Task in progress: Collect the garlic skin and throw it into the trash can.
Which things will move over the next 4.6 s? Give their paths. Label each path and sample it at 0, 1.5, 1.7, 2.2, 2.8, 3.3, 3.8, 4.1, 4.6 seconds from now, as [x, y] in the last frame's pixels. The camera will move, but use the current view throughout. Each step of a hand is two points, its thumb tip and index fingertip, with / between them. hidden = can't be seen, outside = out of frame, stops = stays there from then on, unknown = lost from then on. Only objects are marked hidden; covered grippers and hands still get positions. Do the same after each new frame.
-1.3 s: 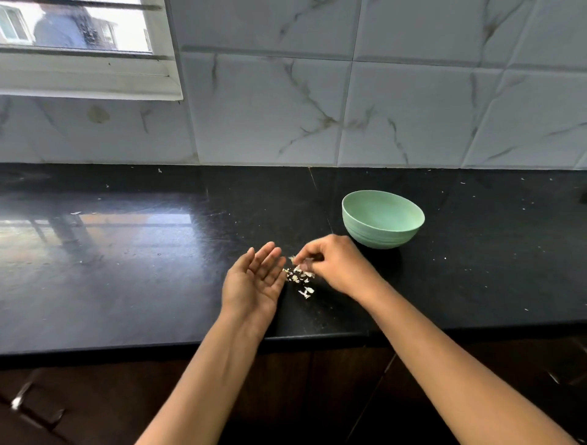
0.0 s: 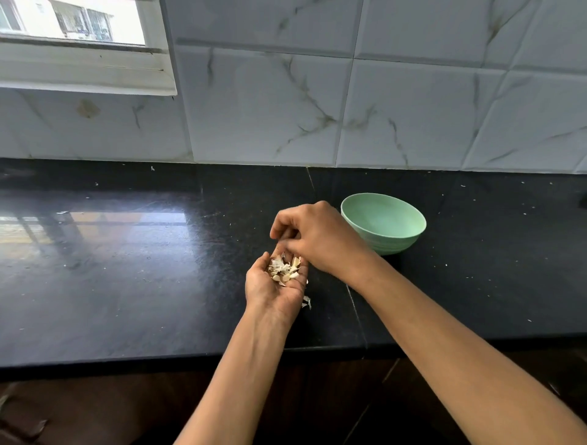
bunch of pale garlic skins: [284, 270] [233, 281] [228, 287] [231, 286] [241, 284] [268, 280] [286, 279] [289, 278] [291, 274]
left hand: [274, 250]/[290, 237] [221, 264]/[239, 244] [216, 268]/[235, 247] [218, 268]/[238, 248] [229, 265]/[249, 247] [257, 261]/[278, 247] [276, 258]/[293, 245] [278, 257]/[297, 244] [280, 254]/[300, 241]
right hand: [281, 243]/[270, 238] [349, 265]/[323, 251] [321, 284]/[302, 277] [307, 294]/[275, 298] [312, 313]/[292, 313] [311, 257]/[306, 251] [291, 255]/[269, 258] [289, 257]/[276, 255] [293, 248]/[281, 235]

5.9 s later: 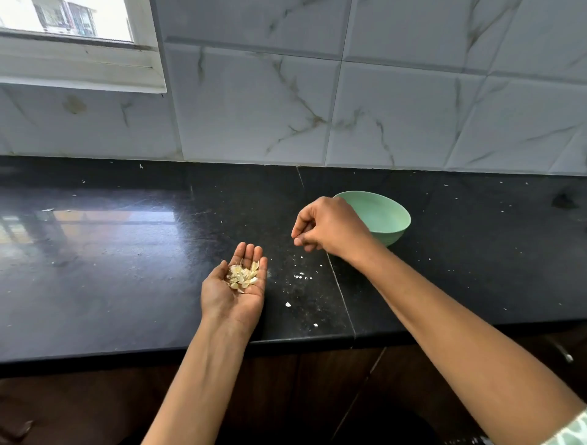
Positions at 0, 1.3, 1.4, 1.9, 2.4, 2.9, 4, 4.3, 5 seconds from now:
bunch of pale garlic skins: [242, 277] [303, 387] [303, 381] [303, 379] [306, 376] [298, 376] [290, 380] [295, 379] [296, 375]
left hand: [231, 260]/[250, 243] [299, 362]/[334, 369] [298, 359]/[335, 366] [301, 358]/[337, 364] [305, 356]/[341, 364] [298, 359]/[332, 360] [299, 356]/[316, 359] [301, 359]/[324, 355] [297, 356]/[324, 351]
right hand: [300, 240]/[295, 238] [314, 293]/[287, 284] [317, 278]/[289, 271] [311, 300]/[277, 292] [311, 305]/[291, 277] [314, 331]/[284, 301] [303, 382]/[277, 346] [293, 360]/[294, 349] [302, 341]/[287, 309]

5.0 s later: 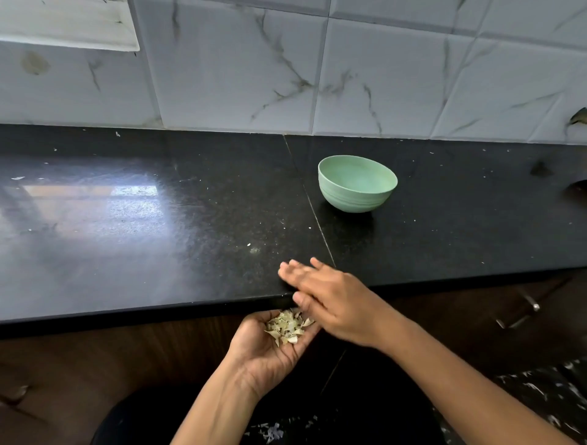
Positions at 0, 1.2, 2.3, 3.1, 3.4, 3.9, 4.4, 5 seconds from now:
left hand: [288, 310]/[314, 303] [278, 312]/[314, 311] [276, 310]/[314, 311] [287, 311]/[316, 305] [287, 312]/[324, 312] stops
right hand: [292, 293]/[277, 267] [276, 247]/[257, 256] [285, 243]/[261, 257] [288, 303]/[287, 294] [306, 274]/[296, 270] [307, 232]/[315, 226] [318, 222]/[312, 222] [326, 224]/[311, 229]

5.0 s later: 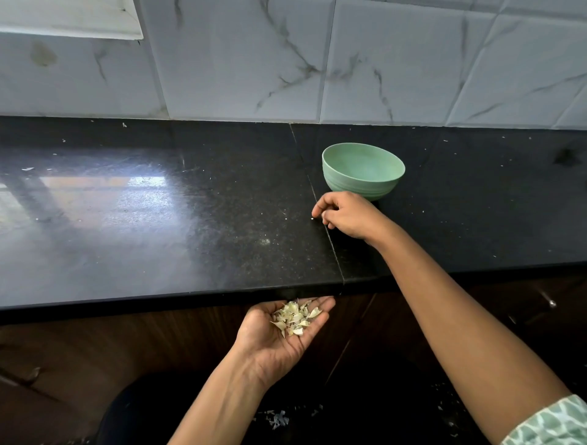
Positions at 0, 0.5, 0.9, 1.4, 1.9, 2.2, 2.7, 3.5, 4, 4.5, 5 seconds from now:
bunch of pale garlic skins: [293, 318] [295, 319] [294, 318] [294, 318] [293, 318] [295, 318] [294, 318] [294, 317] [295, 318] [295, 319] [302, 327]
left hand: [289, 302]/[327, 302] [290, 303]/[329, 304] [290, 302]/[329, 304] [291, 303]/[328, 304] [291, 301]/[328, 302] [291, 300]/[327, 302] [290, 301]/[329, 302] [290, 302]/[329, 304] [290, 301]/[329, 303] [292, 299]/[320, 296] [302, 305]/[329, 303]
right hand: [328, 214]/[312, 219] [330, 213]/[312, 222] [330, 212]/[314, 226] [327, 218]/[310, 229] [297, 256]/[277, 240] [290, 245]/[278, 221] [307, 219]/[290, 218] [315, 213]/[292, 218] [306, 218]/[290, 205] [313, 290]/[285, 278] [293, 305]/[297, 297]

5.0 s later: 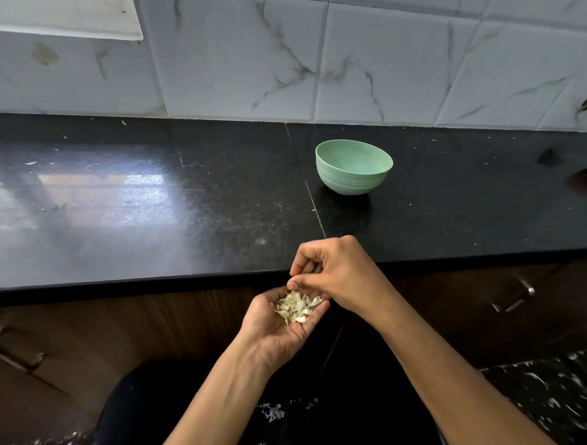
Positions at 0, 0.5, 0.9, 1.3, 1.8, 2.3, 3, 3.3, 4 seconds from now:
bunch of pale garlic skins: [296, 307] [301, 304] [302, 302] [302, 300] [306, 312] [288, 318] outside outside outside
left hand: [296, 288]/[321, 284] [300, 286]/[326, 283] [300, 288]/[335, 291] [307, 285]/[330, 280] [315, 291]/[334, 292] [306, 291]/[317, 289] outside outside outside
right hand: [287, 285]/[291, 277] [288, 284]/[295, 277] [316, 223]/[308, 205] [316, 279]/[298, 267] [309, 297]/[300, 292] [297, 301]/[292, 296] outside outside outside

